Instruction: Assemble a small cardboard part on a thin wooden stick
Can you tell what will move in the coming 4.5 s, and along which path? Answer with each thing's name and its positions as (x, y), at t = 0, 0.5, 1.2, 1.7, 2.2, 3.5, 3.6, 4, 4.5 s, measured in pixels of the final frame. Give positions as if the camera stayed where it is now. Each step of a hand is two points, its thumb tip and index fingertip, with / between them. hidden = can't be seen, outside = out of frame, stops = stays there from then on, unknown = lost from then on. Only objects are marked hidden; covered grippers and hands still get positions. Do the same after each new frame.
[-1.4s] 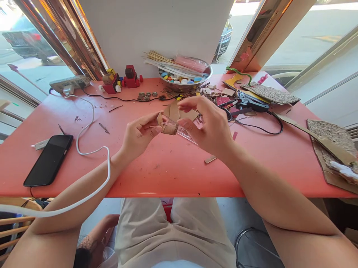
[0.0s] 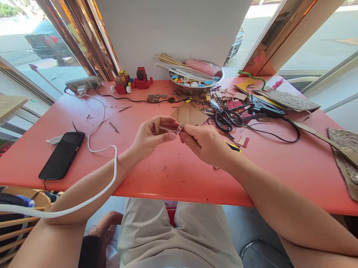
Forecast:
small folded brown cardboard piece: (179, 129) (176, 120) (174, 125) (174, 129) (175, 131) (172, 120) (172, 121) (176, 123) (170, 118)
thin pale stick: (170, 130) (176, 118) (174, 121) hidden hidden (172, 120) (172, 122) (175, 121) hidden
left hand: (181, 136)/(174, 125) (170, 126)/(169, 112) (171, 125)/(169, 113) (184, 141)/(177, 126) (185, 144)/(179, 129) (176, 131)/(175, 134) (175, 132)/(176, 135) (175, 130)/(176, 132) (171, 122)/(166, 124)
right hand: (178, 134)/(186, 142) (182, 122)/(195, 136) (182, 126)/(179, 120) (178, 132)/(171, 135) (178, 133)/(171, 136) (174, 132)/(175, 138) (177, 132)/(176, 139) (183, 130)/(182, 140) (175, 126)/(173, 134)

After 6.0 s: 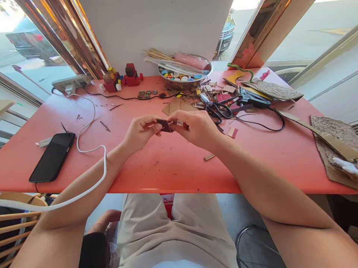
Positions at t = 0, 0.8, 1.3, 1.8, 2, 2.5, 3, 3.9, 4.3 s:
small folded brown cardboard piece: (164, 125) (162, 126) (163, 131) (164, 127) (162, 126) (164, 129) (166, 133) stops
left hand: (171, 126)/(164, 127) (164, 125)/(152, 127) (167, 128)/(154, 130) (166, 125)/(155, 129) (164, 124)/(153, 127) (166, 127)/(156, 129) (168, 130)/(157, 133) (171, 133)/(164, 135) (170, 130)/(159, 132)
right hand: (169, 126)/(164, 128) (164, 126)/(161, 131) (163, 129)/(164, 137) (167, 126)/(165, 132) (168, 126)/(162, 130) (165, 126)/(166, 133) (165, 131)/(172, 128) (168, 129)/(164, 134) (166, 129)/(163, 135)

